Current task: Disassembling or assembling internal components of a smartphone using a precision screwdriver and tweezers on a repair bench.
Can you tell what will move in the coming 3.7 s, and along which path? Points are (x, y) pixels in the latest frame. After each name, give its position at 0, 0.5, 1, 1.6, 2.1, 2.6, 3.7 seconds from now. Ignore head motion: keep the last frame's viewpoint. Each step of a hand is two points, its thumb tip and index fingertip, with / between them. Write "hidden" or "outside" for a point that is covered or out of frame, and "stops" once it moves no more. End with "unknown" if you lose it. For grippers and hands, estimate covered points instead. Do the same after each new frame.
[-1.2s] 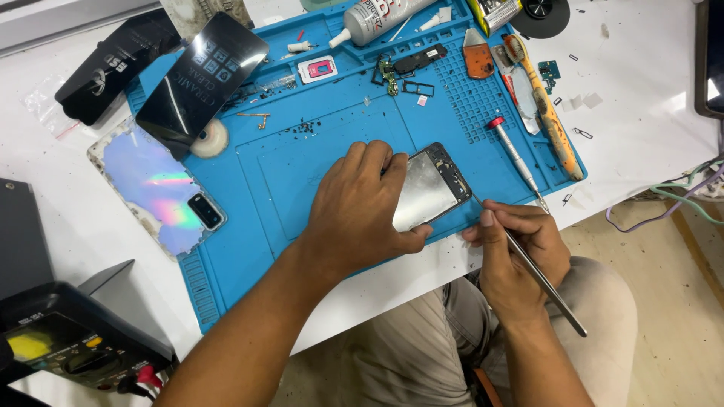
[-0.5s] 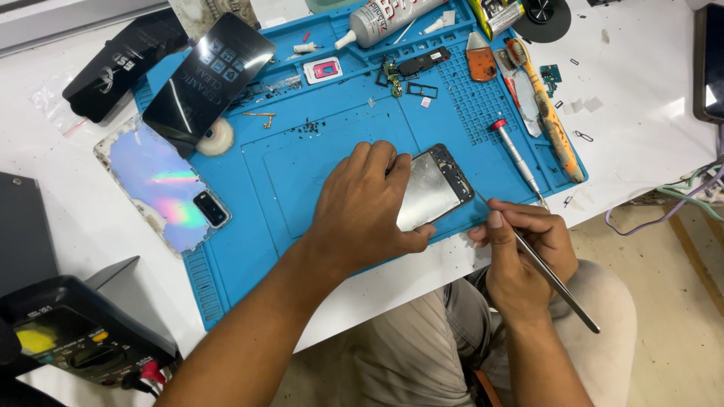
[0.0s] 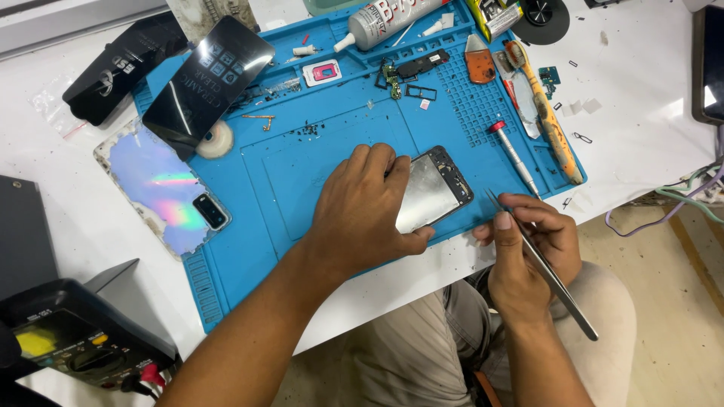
metal tweezers: (543, 266) (477, 225) (480, 200) (453, 203) (479, 199) hidden (601, 233)
right hand: (502, 213)/(517, 215) (477, 194)/(478, 192) (486, 199)/(480, 196) (475, 197)/(480, 187) (480, 193)/(487, 198) (482, 244)/(497, 268) (544, 224)/(543, 207)

